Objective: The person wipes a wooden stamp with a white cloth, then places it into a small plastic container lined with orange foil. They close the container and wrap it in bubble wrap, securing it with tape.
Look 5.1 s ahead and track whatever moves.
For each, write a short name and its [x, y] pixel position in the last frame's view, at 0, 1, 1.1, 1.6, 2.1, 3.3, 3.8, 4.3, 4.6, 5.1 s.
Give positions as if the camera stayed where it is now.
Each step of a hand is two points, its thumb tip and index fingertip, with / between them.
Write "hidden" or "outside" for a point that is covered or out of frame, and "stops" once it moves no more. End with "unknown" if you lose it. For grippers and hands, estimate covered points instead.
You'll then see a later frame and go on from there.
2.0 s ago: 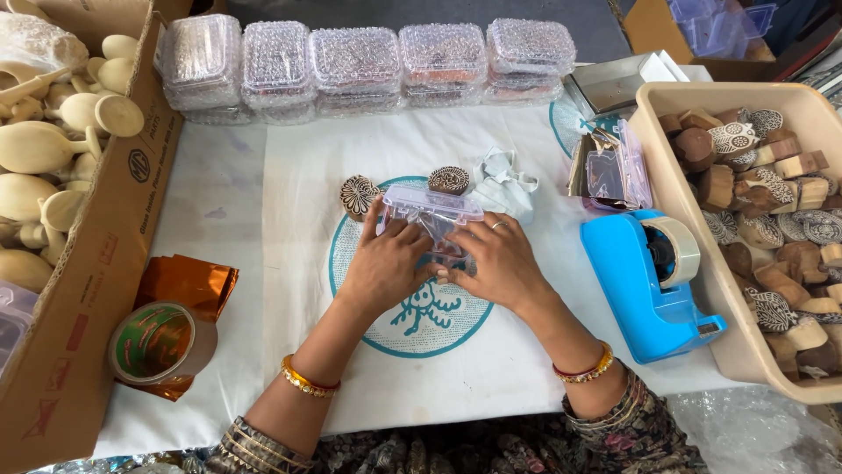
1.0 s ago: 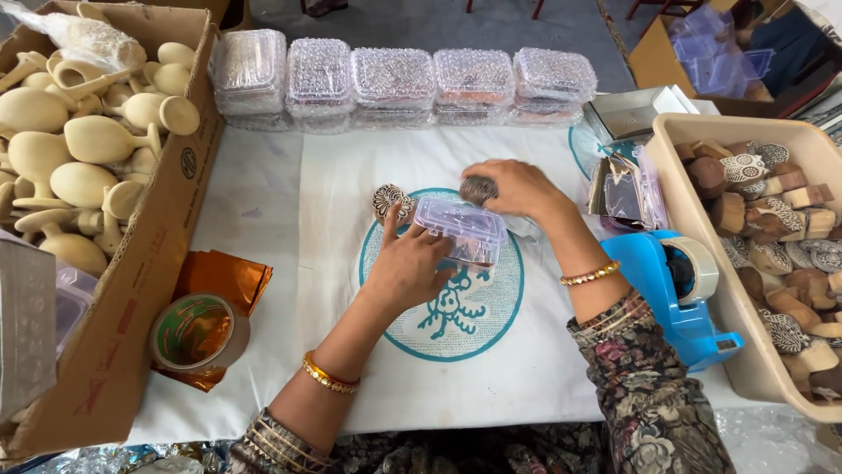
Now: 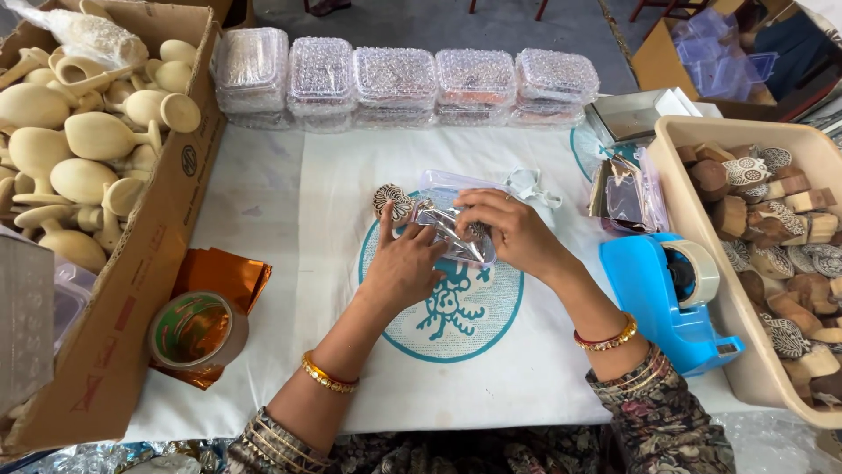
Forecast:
small clear lilac plastic container: [454, 230] [441, 222] [438, 220] [448, 222] [452, 223] [457, 230] [456, 228] [455, 229] [465, 226] [476, 227]
dark round carved wooden stamp: [474, 232] [447, 230] [445, 230] [455, 238] [466, 242] [467, 226] [469, 229] [470, 226] [481, 230] [478, 229]
flower-pattern carved wooden stamp: [391, 201] [391, 201] [391, 201] [391, 201] [391, 201] [391, 201] [391, 201] [392, 201] [398, 201] [445, 212]
left hand: [439, 278]/[444, 249] [437, 278]/[440, 250] [437, 277]/[441, 246] [437, 278]/[442, 247] [441, 279]/[440, 247] [455, 267]/[431, 241] [448, 260]/[428, 237] [391, 224]/[391, 178] [405, 218]/[392, 173] [443, 243]/[447, 200]
right hand: [491, 223]/[465, 226] [455, 239]/[444, 222] [454, 234]/[442, 228] [455, 231]/[446, 228] [478, 228]/[456, 230] [501, 248]/[490, 250] [504, 250]/[488, 249] [510, 256]/[486, 247] [510, 258]/[488, 244] [520, 256]/[488, 224]

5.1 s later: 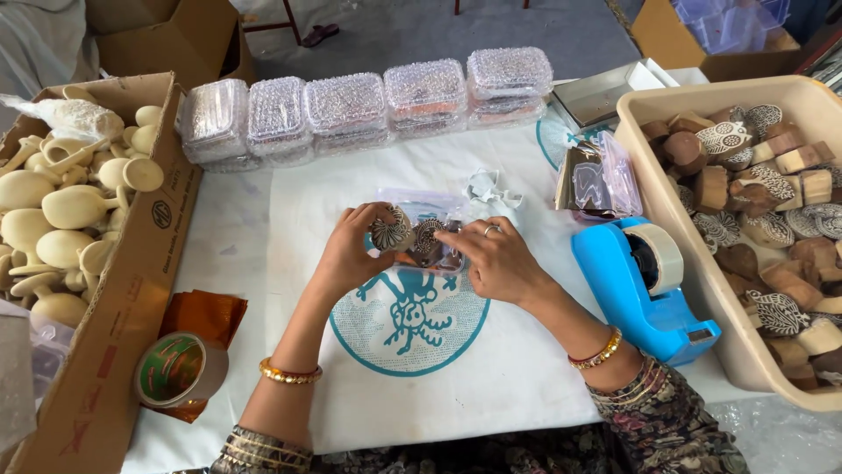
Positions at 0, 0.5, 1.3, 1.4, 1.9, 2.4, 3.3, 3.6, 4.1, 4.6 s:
flower-pattern carved wooden stamp: [388, 229] [401, 216] [405, 235] [405, 233] [400, 235] [405, 240] [407, 242] [410, 246] hidden hidden
left hand: [396, 258]/[393, 217] [392, 241]/[400, 207] [391, 247]/[401, 235] [379, 239]/[389, 232] [381, 262]/[389, 254] [396, 278]/[405, 230] [418, 287]/[420, 223] [416, 280]/[423, 231] [413, 252]/[405, 229] [406, 234]/[407, 230]
right hand: [478, 259]/[438, 233] [470, 266]/[435, 240] [476, 252]/[456, 243] [482, 242]/[472, 235] [432, 293]/[440, 257] [445, 267]/[443, 244] [435, 291]/[436, 230] [442, 277]/[444, 234] [448, 256]/[449, 220] [459, 243]/[456, 219]

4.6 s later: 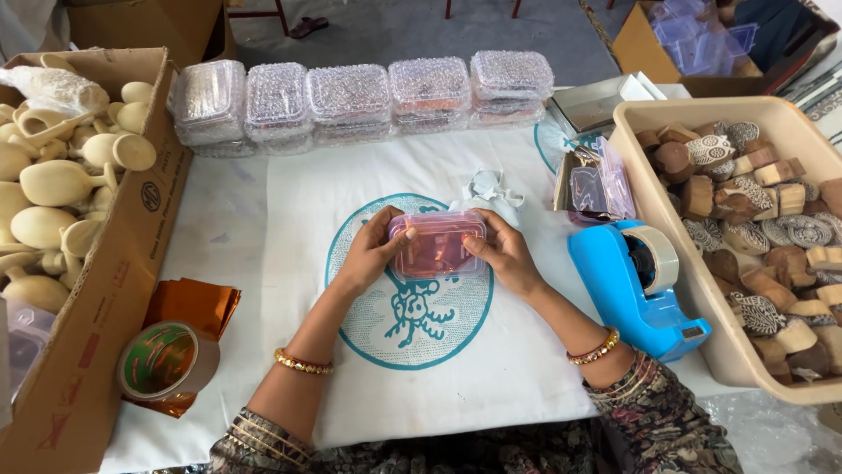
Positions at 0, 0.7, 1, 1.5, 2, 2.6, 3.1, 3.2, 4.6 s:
small clear lilac plastic container: [437, 244] [436, 234] [438, 234] [363, 189] [339, 195] [331, 197] [329, 194] [326, 192] [321, 195]
left hand: [415, 228]/[413, 224] [426, 251]/[419, 224] [426, 258]/[420, 222] [359, 214]/[343, 188] [343, 236]/[323, 207] [330, 228]/[307, 212] [337, 221]/[319, 185] [340, 220]/[320, 185] [365, 219]/[368, 210]
right hand: [467, 240]/[463, 216] [466, 249]/[474, 210] [462, 252]/[472, 208] [473, 255]/[465, 243] [464, 270]/[456, 262] [470, 271]/[463, 267] [488, 281]/[479, 278] [554, 341]/[541, 334] outside

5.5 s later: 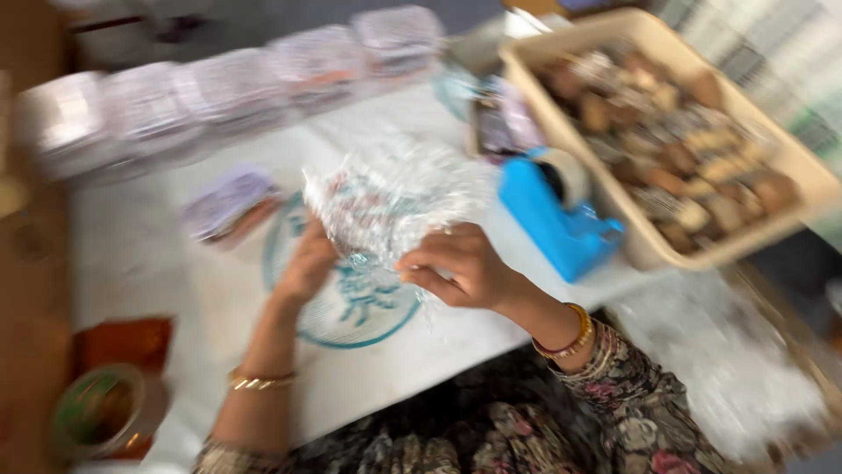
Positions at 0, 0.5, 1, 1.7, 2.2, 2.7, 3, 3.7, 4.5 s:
clear bubble wrap sheet: [392, 204] [271, 204] [305, 218] [304, 185] [287, 211] [292, 196] [308, 197] [323, 217] [329, 231]
left hand: [336, 246]/[342, 186] [202, 209]/[202, 203] [231, 208]/[250, 187] [238, 204]/[236, 189] [209, 206]/[211, 198] [183, 210]/[121, 204] [279, 220]/[308, 186] [210, 199]/[207, 209] [358, 241]/[327, 188]
right hand: [411, 277]/[411, 269] [374, 184]/[375, 178] [368, 235]/[356, 191] [384, 192]/[380, 161] [362, 230]/[355, 179] [413, 147]/[405, 139] [395, 160]/[388, 156] [393, 161]/[393, 164] [370, 207]/[347, 208]

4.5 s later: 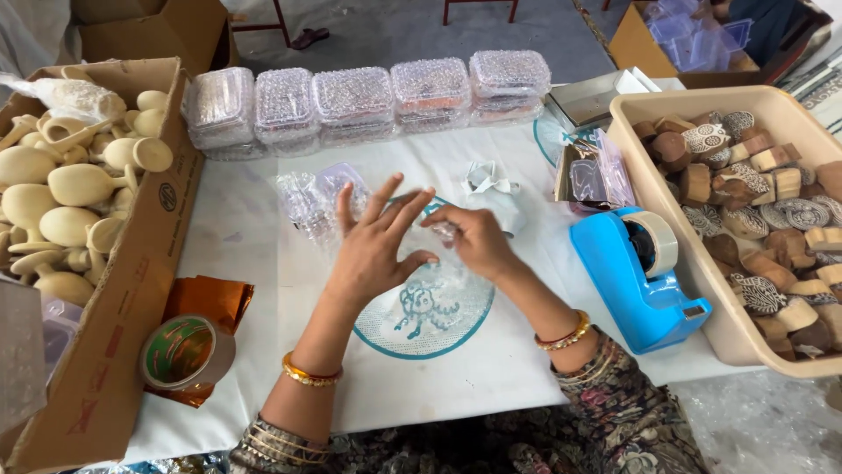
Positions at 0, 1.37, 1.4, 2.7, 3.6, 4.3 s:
clear bubble wrap sheet: [408, 237] [410, 260] [410, 260] [418, 254] [417, 256] [427, 171]
left hand: [437, 254]/[422, 198] [406, 236]/[404, 230] [403, 236]/[404, 229] [353, 206]/[347, 182] [384, 215]/[366, 216] [385, 242]/[387, 190]
right hand: [450, 224]/[430, 219] [421, 238]/[422, 201] [419, 241]/[420, 205] [447, 228]/[441, 219] [439, 243]/[438, 207] [469, 226]/[453, 219]

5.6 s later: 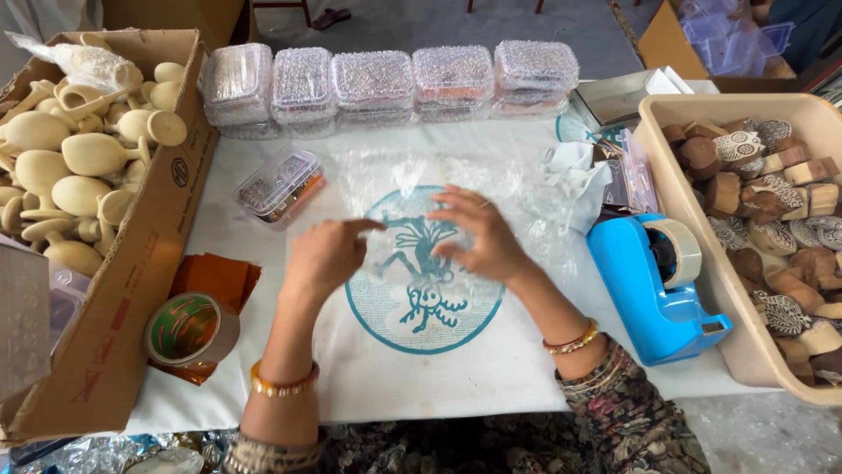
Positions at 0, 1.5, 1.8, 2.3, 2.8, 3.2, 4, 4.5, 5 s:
clear bubble wrap sheet: [441, 211] [446, 226] [439, 222] [434, 233] [431, 233] stops
left hand: [358, 241]/[383, 227] [447, 256]/[440, 217] [445, 257]/[440, 219] [427, 254]/[418, 205] [393, 228]/[384, 191] [404, 249]/[395, 190] [414, 237]/[411, 227] [418, 237]/[412, 223] [405, 229]/[391, 226]
right hand: [433, 256]/[431, 216] [347, 179]/[339, 157] [356, 161]/[360, 148] [440, 237]/[436, 196] [431, 255]/[431, 236] [431, 239]/[434, 231] [436, 234]/[436, 228] [431, 235]/[435, 232] [423, 247]/[433, 224]

